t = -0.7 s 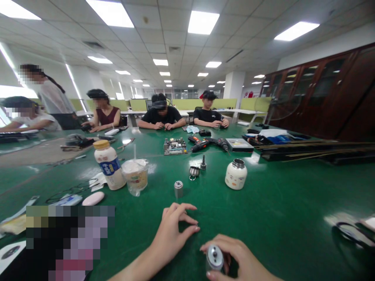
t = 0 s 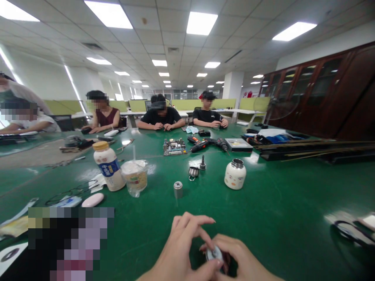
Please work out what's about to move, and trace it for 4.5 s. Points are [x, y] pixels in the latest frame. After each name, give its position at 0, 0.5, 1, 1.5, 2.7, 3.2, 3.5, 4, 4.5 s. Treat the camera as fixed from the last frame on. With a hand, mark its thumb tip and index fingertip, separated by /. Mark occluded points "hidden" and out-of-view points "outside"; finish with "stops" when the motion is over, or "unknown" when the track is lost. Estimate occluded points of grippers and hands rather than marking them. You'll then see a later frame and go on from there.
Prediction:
tiny metal screw: hidden hidden [208, 233] [196, 227] hidden hidden [199, 223] [203, 224] hidden
left hand: [209, 258]/[215, 223] [208, 255]/[215, 221] [203, 231]/[200, 204] [197, 230]/[196, 208] [214, 259]/[218, 230] [212, 251]/[215, 227] [197, 224]/[196, 206] [201, 225]/[199, 211] [211, 256]/[219, 247]
right hand: [210, 276]/[203, 259] [208, 276]/[204, 259] [208, 279]/[205, 262] [209, 279]/[200, 254] [212, 273]/[210, 267] [210, 274]/[205, 262] [210, 278]/[201, 255] [210, 278]/[202, 257] [211, 273]/[205, 261]

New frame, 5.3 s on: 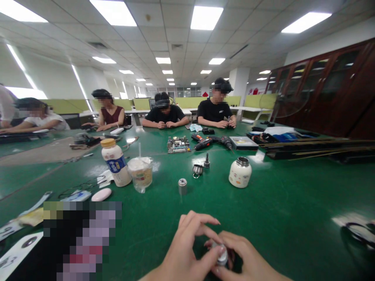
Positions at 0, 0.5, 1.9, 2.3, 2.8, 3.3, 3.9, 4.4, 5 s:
tiny metal screw: hidden [198, 219] hidden hidden [215, 230] hidden hidden [216, 231] hidden
left hand: [215, 244]/[218, 223] [199, 222]/[200, 205] [214, 252]/[221, 226] [197, 219]/[198, 206] [209, 230]/[207, 216] [215, 248]/[218, 231] [212, 254]/[225, 236] [210, 231]/[209, 218] [196, 222]/[196, 204]
right hand: [214, 269]/[209, 258] [214, 272]/[205, 249] [215, 270]/[207, 254] [215, 274]/[206, 251] [214, 272]/[212, 261] [215, 271]/[215, 264] [217, 269]/[214, 262] [214, 272]/[212, 261] [215, 275]/[205, 250]

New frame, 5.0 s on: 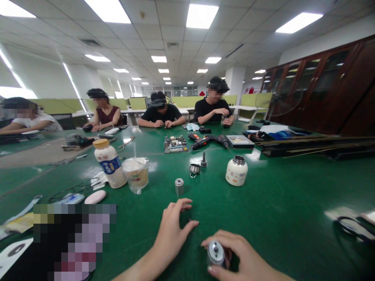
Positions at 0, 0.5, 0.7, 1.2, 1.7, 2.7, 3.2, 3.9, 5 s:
left hand: [193, 222]/[192, 204] [206, 234]/[209, 218] [209, 244]/[219, 231] [215, 248]/[227, 241] [216, 252]/[219, 222] [212, 256]/[219, 220] [213, 250]/[219, 219] [199, 226]/[199, 201] [213, 253]/[217, 212]
right hand: [211, 275]/[202, 250] [210, 274]/[208, 259] [211, 273]/[206, 258] [211, 272]/[209, 260] [214, 271]/[205, 256] [213, 271]/[203, 251] [212, 272]/[209, 260] [211, 277]/[202, 252] [211, 273]/[209, 261]

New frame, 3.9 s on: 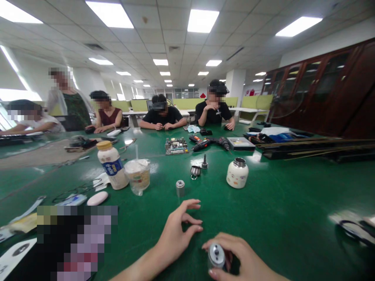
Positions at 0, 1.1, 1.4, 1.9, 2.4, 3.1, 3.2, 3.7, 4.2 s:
left hand: [200, 228]/[200, 202] [214, 255]/[218, 214] [212, 254]/[215, 213] [208, 240]/[213, 218] [201, 234]/[201, 209] [214, 250]/[216, 228] [213, 250]/[217, 228] [211, 251]/[213, 214] [209, 246]/[212, 212]
right hand: [212, 279]/[202, 254] [212, 275]/[210, 263] [211, 277]/[209, 264] [211, 276]/[209, 262] [219, 279]/[205, 243] [209, 271]/[207, 249] [209, 271]/[206, 249] [210, 271]/[205, 248] [209, 270]/[202, 246]

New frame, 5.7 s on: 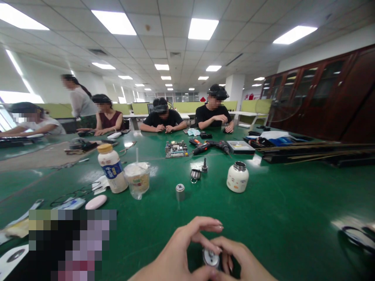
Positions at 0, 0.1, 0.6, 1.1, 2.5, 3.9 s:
left hand: [215, 279]/[221, 228] outside/[225, 229] [215, 266]/[216, 228] [205, 237]/[206, 217] [209, 266]/[216, 232] [209, 260]/[217, 228]

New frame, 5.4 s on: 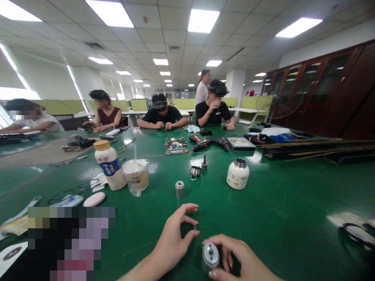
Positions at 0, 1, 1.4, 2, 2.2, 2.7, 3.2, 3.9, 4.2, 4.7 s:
tiny metal screw: [195, 227] hidden hidden hidden [219, 223] [218, 245] [218, 243] [219, 241] [220, 220] [218, 244]
left hand: [196, 231]/[198, 209] [216, 272]/[208, 229] [213, 274]/[207, 234] outside/[212, 235] outside/[216, 246] outside/[219, 247] stops
right hand: [211, 279]/[203, 251] [222, 275]/[206, 240] [224, 269]/[206, 247] [220, 223]/[214, 220] [220, 227]/[213, 216] [222, 243]/[216, 244] [219, 253]/[208, 243] [220, 239]/[219, 241] [222, 219]/[219, 217] [220, 243]/[215, 243]

